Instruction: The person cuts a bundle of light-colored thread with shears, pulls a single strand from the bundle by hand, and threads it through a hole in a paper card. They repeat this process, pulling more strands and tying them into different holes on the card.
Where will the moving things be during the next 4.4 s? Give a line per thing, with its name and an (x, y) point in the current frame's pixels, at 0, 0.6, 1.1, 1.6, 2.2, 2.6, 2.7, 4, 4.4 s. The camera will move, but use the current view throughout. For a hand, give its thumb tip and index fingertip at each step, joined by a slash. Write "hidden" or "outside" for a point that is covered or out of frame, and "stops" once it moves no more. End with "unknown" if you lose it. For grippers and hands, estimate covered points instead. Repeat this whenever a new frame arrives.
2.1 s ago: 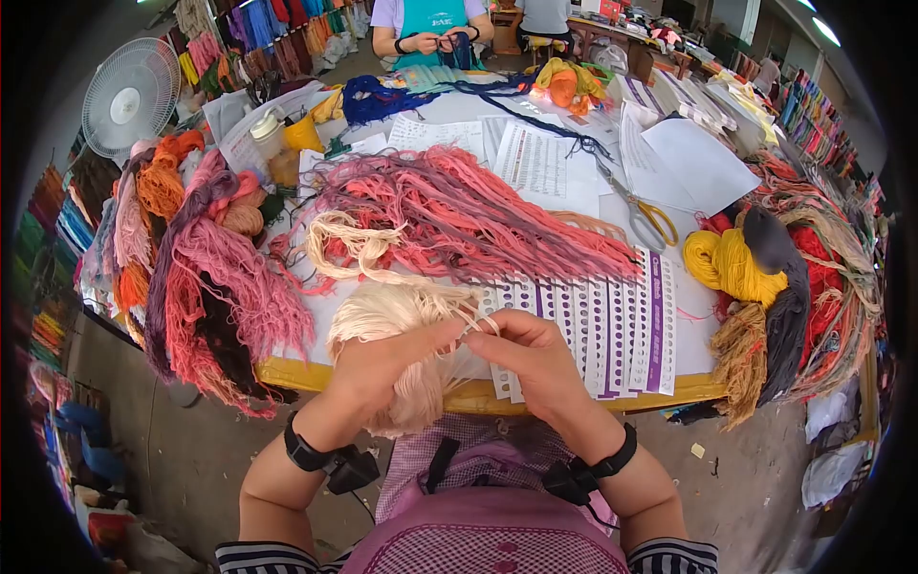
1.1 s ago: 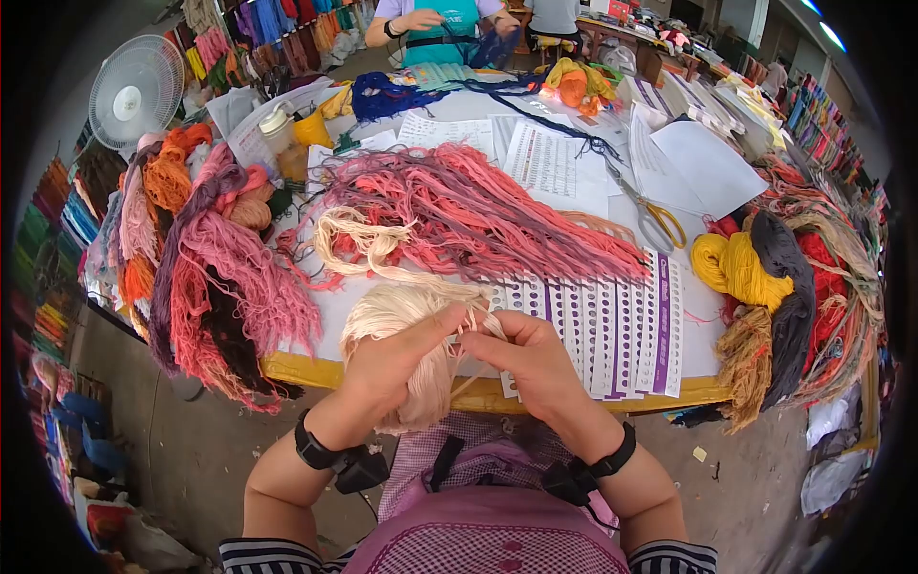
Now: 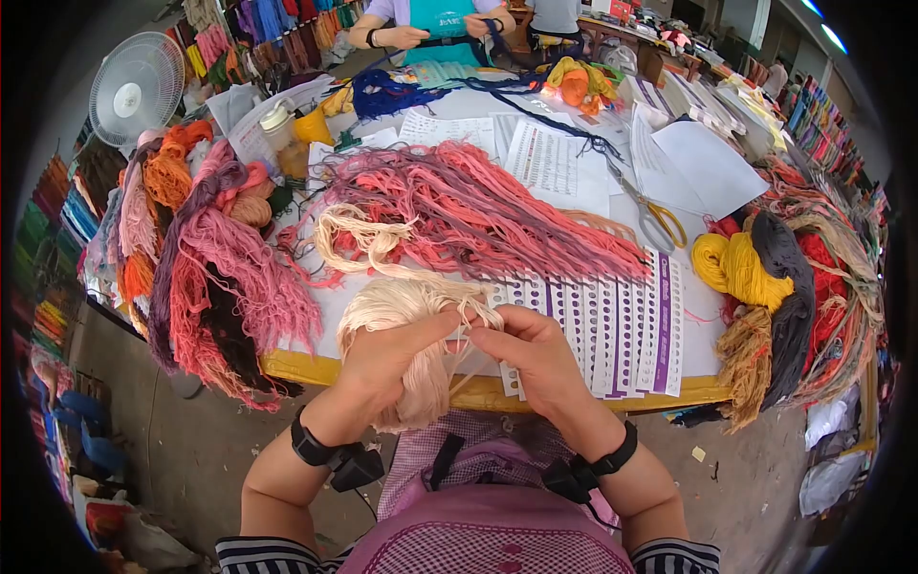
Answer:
cream thread bundle: (409, 333) (408, 337) (400, 338) (418, 351) (397, 341) (411, 351) (411, 351) (404, 352) (392, 341)
left hand: (451, 313)/(461, 303) (443, 302)/(459, 299) (427, 320)/(450, 309) (403, 291)/(452, 291) (436, 321)/(455, 315) (438, 310)/(461, 312) (435, 310)/(459, 314) (420, 304)/(446, 305) (423, 325)/(437, 315)
right hand: (479, 335)/(474, 329) (501, 315)/(487, 316) (473, 336)/(459, 326) (482, 322)/(466, 325) (476, 330)/(464, 324) (466, 339)/(451, 338) (467, 339)/(453, 338) (497, 318)/(469, 312) (468, 340)/(462, 333)

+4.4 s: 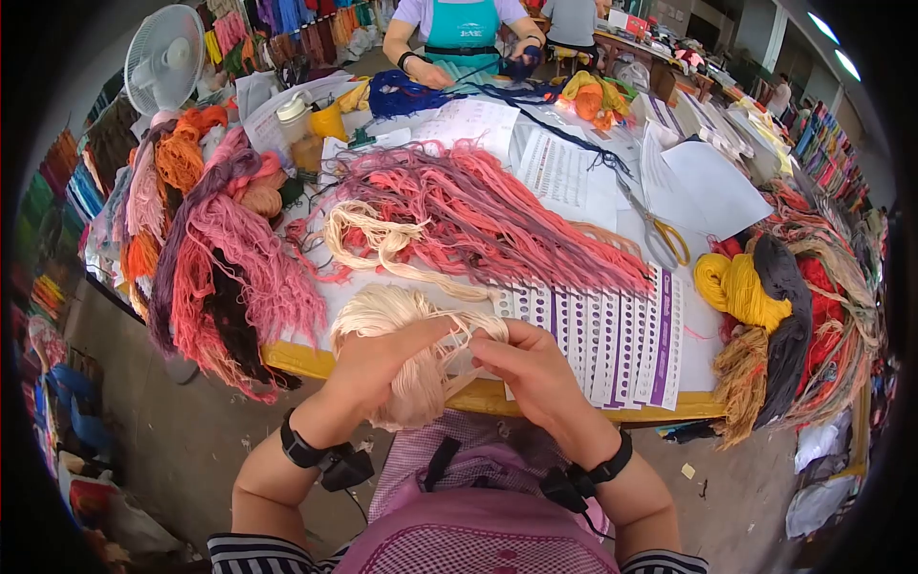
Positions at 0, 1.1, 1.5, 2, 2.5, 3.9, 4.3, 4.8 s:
cream thread bundle: (402, 339) (417, 349) (420, 351) (405, 339) (402, 345) hidden (362, 423) (280, 306)
cream thread strand: hidden hidden hidden (481, 334) (479, 343) hidden (766, 270) (738, 335)
left hand: (434, 324)/(446, 316) (434, 295)/(462, 309) (418, 289)/(460, 300) (443, 347)/(446, 320) (442, 358)/(444, 330) unknown
right hand: (478, 342)/(471, 335) (483, 334)/(468, 317) (464, 349)/(457, 334) (469, 362)/(467, 346) (468, 370)/(465, 354) unknown

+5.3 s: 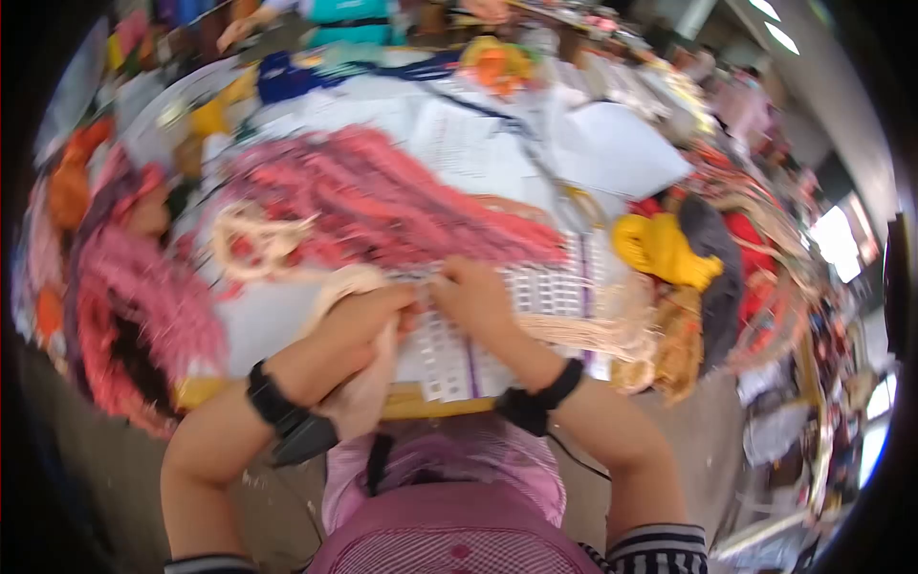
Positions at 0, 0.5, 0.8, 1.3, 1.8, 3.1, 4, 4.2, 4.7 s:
cream thread bundle: (359, 323) (364, 306) (360, 317) (317, 313) (326, 310) (319, 294) (296, 304) (254, 303) (336, 358)
cream thread strand: (574, 333) (667, 340) (648, 328) (548, 310) (542, 299) (233, 246) (336, 279) (328, 276) (301, 322)
left hand: (416, 291)/(417, 298) (411, 281)/(411, 280) (410, 283)/(415, 286) (376, 266)/(378, 270) (375, 260)/(377, 263) (401, 275)/(387, 283) (348, 300)/(340, 290) (303, 295)/(296, 283) (407, 365)/(422, 326)
right hand: (435, 283)/(444, 284) (444, 287)/(453, 279) (429, 303)/(437, 285) (432, 298)/(443, 288) (434, 294)/(437, 291) (414, 282)/(421, 286) (415, 308)/(410, 293) (418, 313)/(413, 289) (475, 406)/(456, 344)

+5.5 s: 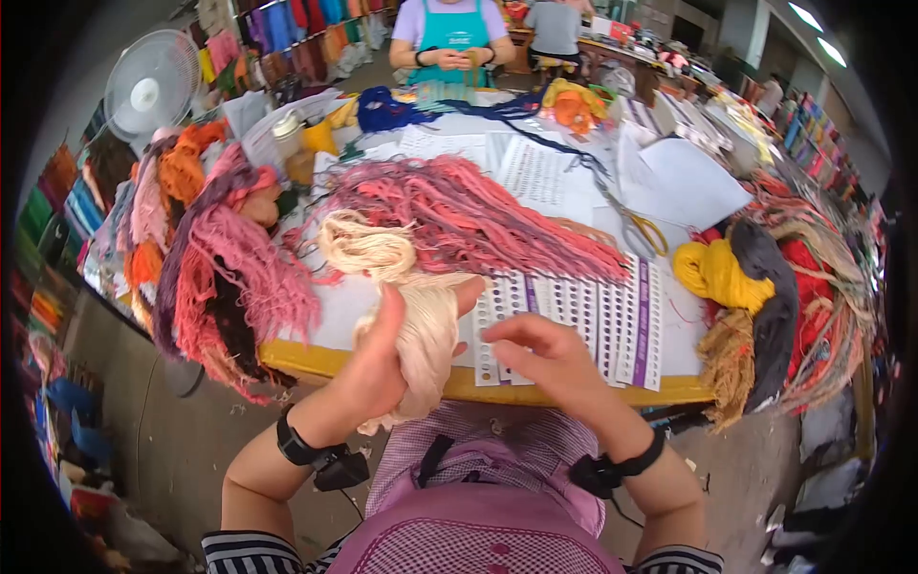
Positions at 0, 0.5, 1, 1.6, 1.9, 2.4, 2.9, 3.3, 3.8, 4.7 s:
cream thread bundle: (423, 342) (415, 321) (429, 328) (427, 335) (402, 332) (400, 329) (399, 323) (398, 322) (408, 337) (411, 340)
left hand: (378, 271)/(460, 280) (456, 310)/(471, 302) (439, 271)/(476, 284) (437, 283)/(469, 288) (431, 312)/(444, 304) (446, 322)/(456, 304) (445, 318)/(452, 301) (444, 328)/(451, 308) (436, 296)/(454, 295) (404, 272)/(437, 283)
right hand: (496, 357)/(494, 336) (492, 335)/(484, 329) (496, 308)/(482, 310) (496, 318)/(478, 316) (471, 334)/(458, 328) (472, 335)/(461, 333) (468, 335)/(464, 331) (470, 329)/(464, 330) (486, 313)/(471, 308) (481, 313)/(463, 310)

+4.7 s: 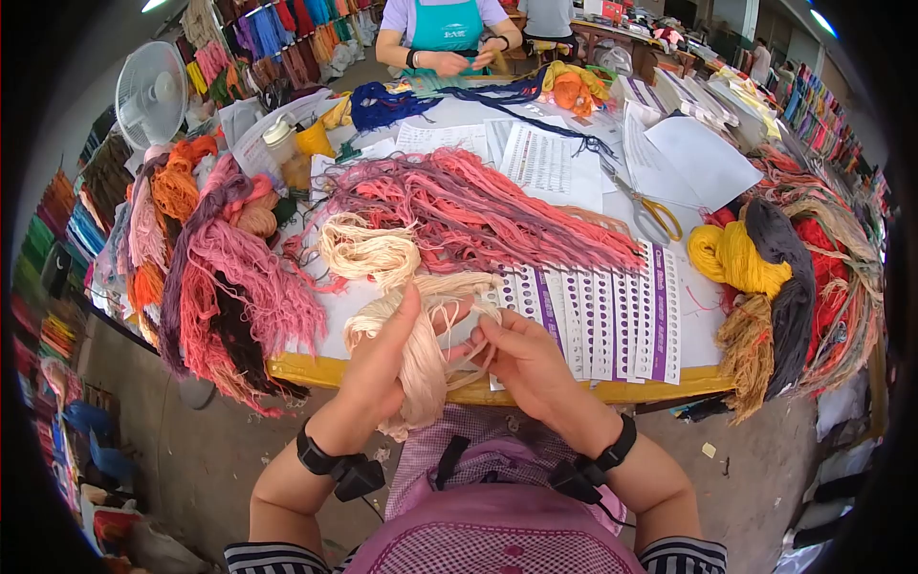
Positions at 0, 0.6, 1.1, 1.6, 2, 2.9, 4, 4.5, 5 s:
cream thread bundle: (419, 352) (426, 359) (403, 339) (418, 357) (401, 354) (414, 352) (400, 343) stops
left hand: (405, 282)/(443, 288) (420, 301)/(461, 304) (446, 339)/(448, 321) (400, 294)/(457, 308) (422, 328)/(439, 322) (451, 351)/(471, 322) (447, 348)/(449, 326) (442, 344)/(444, 318) (442, 344)/(441, 317)
right hand: (491, 319)/(473, 315) (459, 346)/(449, 340) (469, 344)/(461, 341) (461, 331)/(443, 327) (464, 348)/(451, 339) (465, 343)/(457, 335) (470, 354)/(466, 349) (471, 347)/(457, 333) (459, 356)/(451, 342)

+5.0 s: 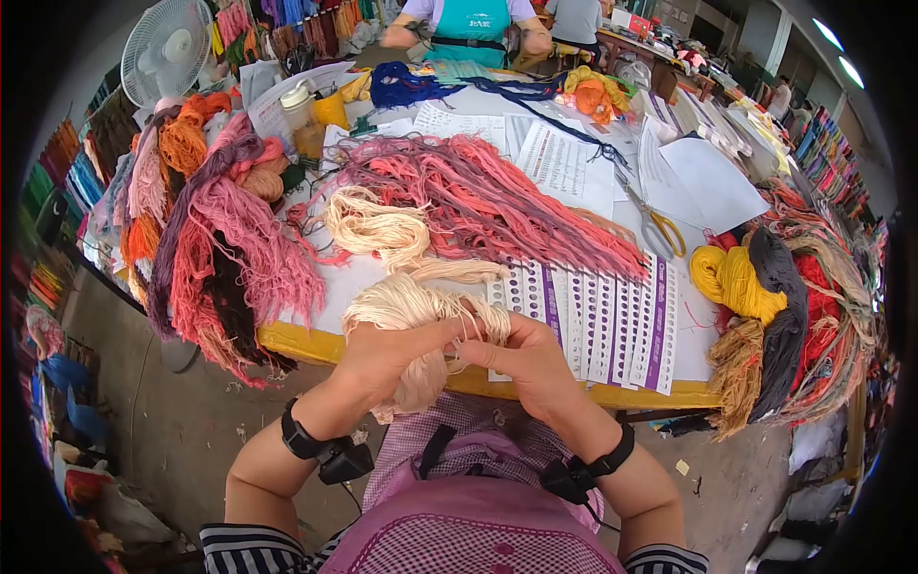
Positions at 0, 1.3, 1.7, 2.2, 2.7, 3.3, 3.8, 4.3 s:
cream thread bundle: (407, 321) (329, 259) (334, 215) (322, 282) (378, 266) (385, 259) (376, 257) (407, 240)
cream thread strand: (491, 317) (679, 228) (699, 229) (764, 352) (655, 324) (644, 309) (639, 309) (636, 307)
left hand: (453, 327)/(453, 300) (148, 218)/(149, 238) (175, 154)/(182, 159) (148, 152)/(175, 137) (521, 264)/(524, 276) (537, 260)/(538, 268) (509, 251)/(509, 262) (530, 261)/(540, 270)
right hand: (470, 341)/(461, 326) (810, 200)/(807, 207) (827, 233)/(827, 238) (843, 236)/(834, 236) (547, 273)/(549, 274) (550, 278)/(551, 274) (552, 273)/(555, 269) (538, 281)/(553, 276)

